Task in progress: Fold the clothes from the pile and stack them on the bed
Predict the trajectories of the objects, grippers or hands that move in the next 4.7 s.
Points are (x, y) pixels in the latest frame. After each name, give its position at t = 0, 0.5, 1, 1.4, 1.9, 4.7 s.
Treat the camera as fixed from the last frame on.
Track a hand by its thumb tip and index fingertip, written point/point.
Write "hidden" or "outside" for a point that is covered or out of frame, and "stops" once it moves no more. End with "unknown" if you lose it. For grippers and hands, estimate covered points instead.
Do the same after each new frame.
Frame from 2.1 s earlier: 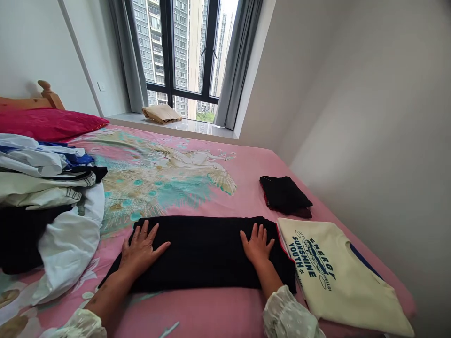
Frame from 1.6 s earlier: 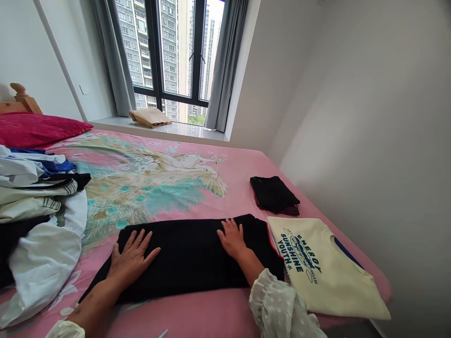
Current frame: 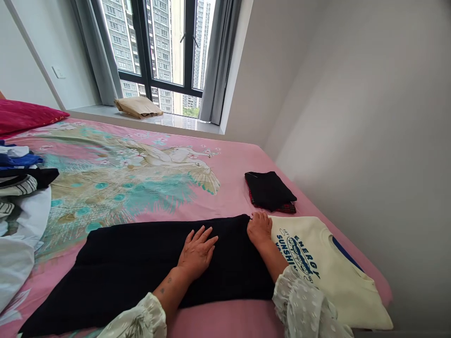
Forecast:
black top with red trim: (161, 265) (160, 265) (168, 267) (178, 264) (180, 280) (154, 296)
left hand: (211, 246)/(218, 238) (211, 246)/(219, 238) (205, 251)/(204, 232) (148, 256)/(148, 236) (55, 300)/(59, 305) (188, 284)/(193, 257)
right hand: (250, 219)/(251, 213) (231, 232)/(248, 220) (220, 235)/(227, 222) (206, 248)/(214, 231) (166, 277)/(173, 252) unknown

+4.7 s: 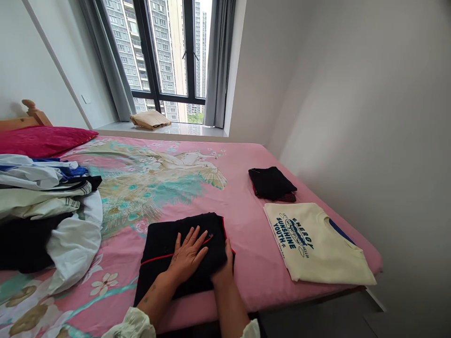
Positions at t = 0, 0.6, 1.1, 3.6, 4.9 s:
black top with red trim: (183, 255) (185, 261) (182, 261) (208, 268) (206, 304)
left hand: (206, 248)/(208, 232) (179, 243)/(181, 227) (140, 243)/(144, 243) (172, 304)/(171, 288) outside

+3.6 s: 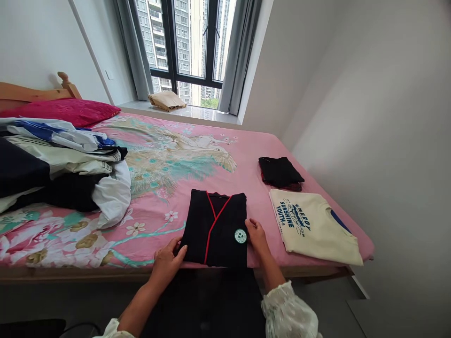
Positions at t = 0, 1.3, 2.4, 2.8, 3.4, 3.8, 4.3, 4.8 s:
black top with red trim: (216, 228) (214, 250) (212, 248) (213, 247) (214, 231) (216, 225) (216, 236) (218, 243)
left hand: (187, 247)/(185, 237) (193, 277)/(191, 273) (203, 239)/(190, 221) (183, 209)/(182, 208) (191, 210)/(188, 208) (196, 203)/(195, 205) (214, 222)/(216, 208) (197, 232)/(199, 220)
right hand: (246, 220)/(248, 218) (242, 271)/(239, 261) (226, 236)/(237, 221) (250, 212)/(252, 207) (248, 213)/(250, 205) (248, 212)/(251, 204) (249, 211)/(252, 204) (253, 210)/(254, 204)

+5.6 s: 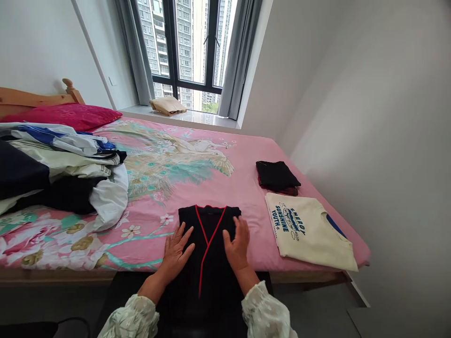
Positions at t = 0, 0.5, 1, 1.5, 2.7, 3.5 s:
black top with red trim: (208, 250) (210, 251) (208, 253) (209, 251) (311, 219) (310, 217)
left hand: (191, 243)/(193, 228) (183, 236)/(188, 226) (185, 240)/(184, 231) (194, 236)/(195, 233) (290, 193)/(283, 193) (290, 201)/(280, 203)
right hand: (226, 231)/(234, 219) (239, 233)/(239, 229) (236, 234)/(237, 232) (232, 231)/(229, 233) (336, 231)/(338, 235) (327, 230)/(330, 233)

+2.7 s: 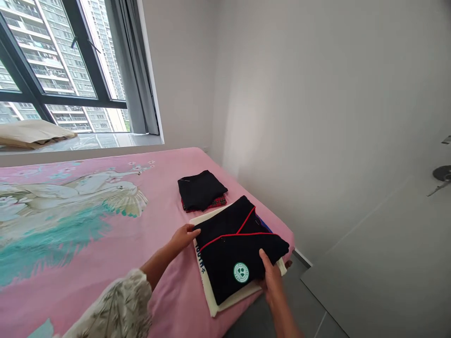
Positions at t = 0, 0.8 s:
left hand: (204, 227)/(200, 227) (206, 238)/(202, 240)
right hand: (260, 251)/(266, 246) (252, 255)/(260, 248)

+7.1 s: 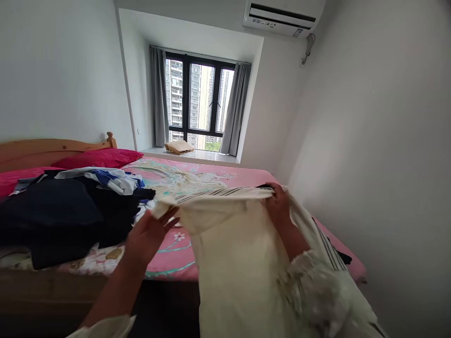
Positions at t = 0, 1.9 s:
left hand: (157, 208)/(171, 205) (170, 282)/(162, 277)
right hand: (269, 197)/(273, 187) (240, 276)/(240, 263)

